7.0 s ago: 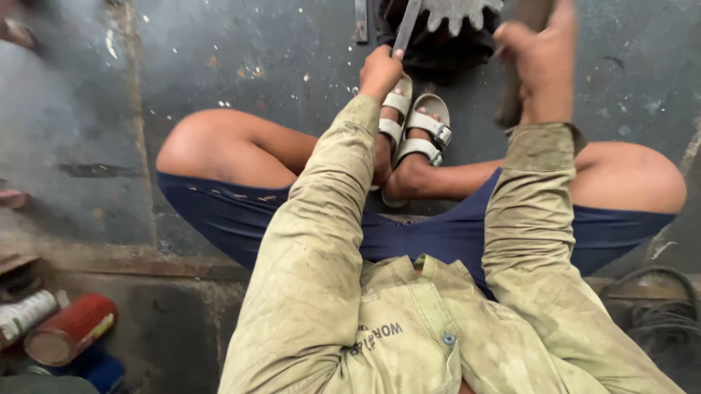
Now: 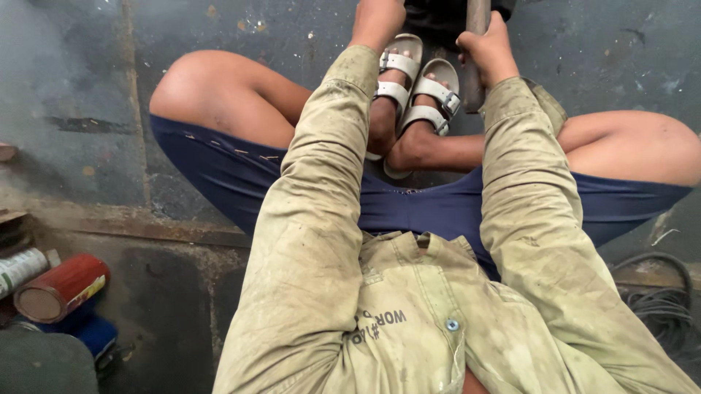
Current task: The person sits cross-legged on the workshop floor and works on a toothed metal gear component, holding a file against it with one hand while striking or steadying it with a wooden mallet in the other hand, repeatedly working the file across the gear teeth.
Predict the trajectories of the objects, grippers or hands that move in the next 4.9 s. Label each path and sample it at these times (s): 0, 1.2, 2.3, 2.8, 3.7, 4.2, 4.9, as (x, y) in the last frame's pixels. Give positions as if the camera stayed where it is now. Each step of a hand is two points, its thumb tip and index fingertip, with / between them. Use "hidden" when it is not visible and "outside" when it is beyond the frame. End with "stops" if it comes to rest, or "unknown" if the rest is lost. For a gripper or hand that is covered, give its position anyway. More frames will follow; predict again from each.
wooden-handled mallet: (476, 33) hidden (465, 47) (479, 40) (485, 27) (471, 52) (489, 45)
flat metal file: hidden (400, 2) hidden hidden hidden hidden (384, 8)
left hand: outside (386, 25)/(379, 5) (397, 1)/(394, 14) outside/(395, 4) outside/(406, 8) outside/(401, 14) outside/(384, 2)
right hand: (455, 35)/(472, 18) outside (449, 31)/(464, 17) (477, 28)/(493, 8) (470, 39)/(488, 28) (459, 35)/(475, 24) outside/(482, 4)

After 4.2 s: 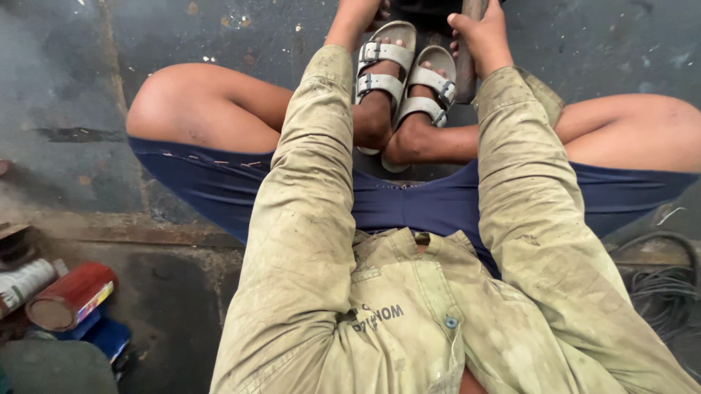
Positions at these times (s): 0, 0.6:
wooden-handled mallet: (469, 33) (488, 24)
right hand: (456, 15)/(473, 2) outside

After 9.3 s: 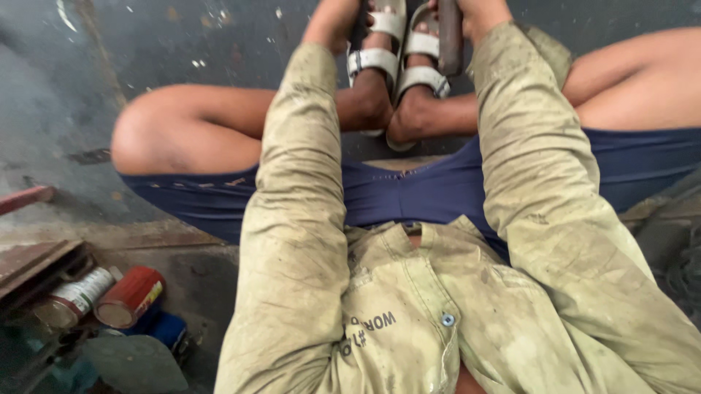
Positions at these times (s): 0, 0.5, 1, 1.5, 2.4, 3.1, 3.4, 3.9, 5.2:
wooden-handled mallet: (450, 33) outside outside outside (442, 20) (514, 17) (476, 48) (490, 61) outside
flat metal file: (358, 27) (422, 15) outside hidden hidden hidden hidden hidden outside
left hand: outside outside outside outside (387, 114)/(388, 108) (373, 121)/(376, 113) (379, 122)/(383, 113) (377, 123)/(381, 114) outside
right hand: outside outside outside outside (509, 268)/(515, 260) (489, 272)/(495, 225) (560, 272)/(601, 221) (497, 280)/(528, 193) outside

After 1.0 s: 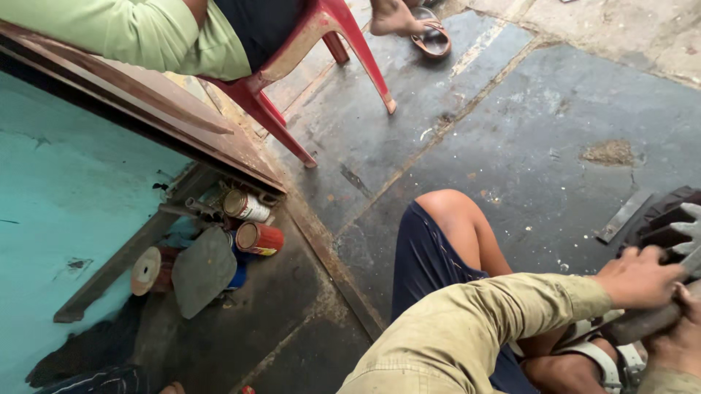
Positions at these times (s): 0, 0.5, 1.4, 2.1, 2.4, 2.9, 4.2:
wooden-handled mallet: (663, 312) (663, 317) (667, 340) outside (697, 372) outside (667, 320)
flat metal file: (688, 266) hidden hidden hidden hidden hidden (616, 266)
left hand: (690, 290)/(700, 276) outside (503, 354)/(509, 352) (488, 344)/(496, 343) (493, 351)/(502, 350) (489, 350)/(499, 349) (593, 279)/(599, 283)
right hand: (649, 281)/(645, 278) (642, 286)/(644, 281) outside outside outside outside (657, 313)/(651, 307)

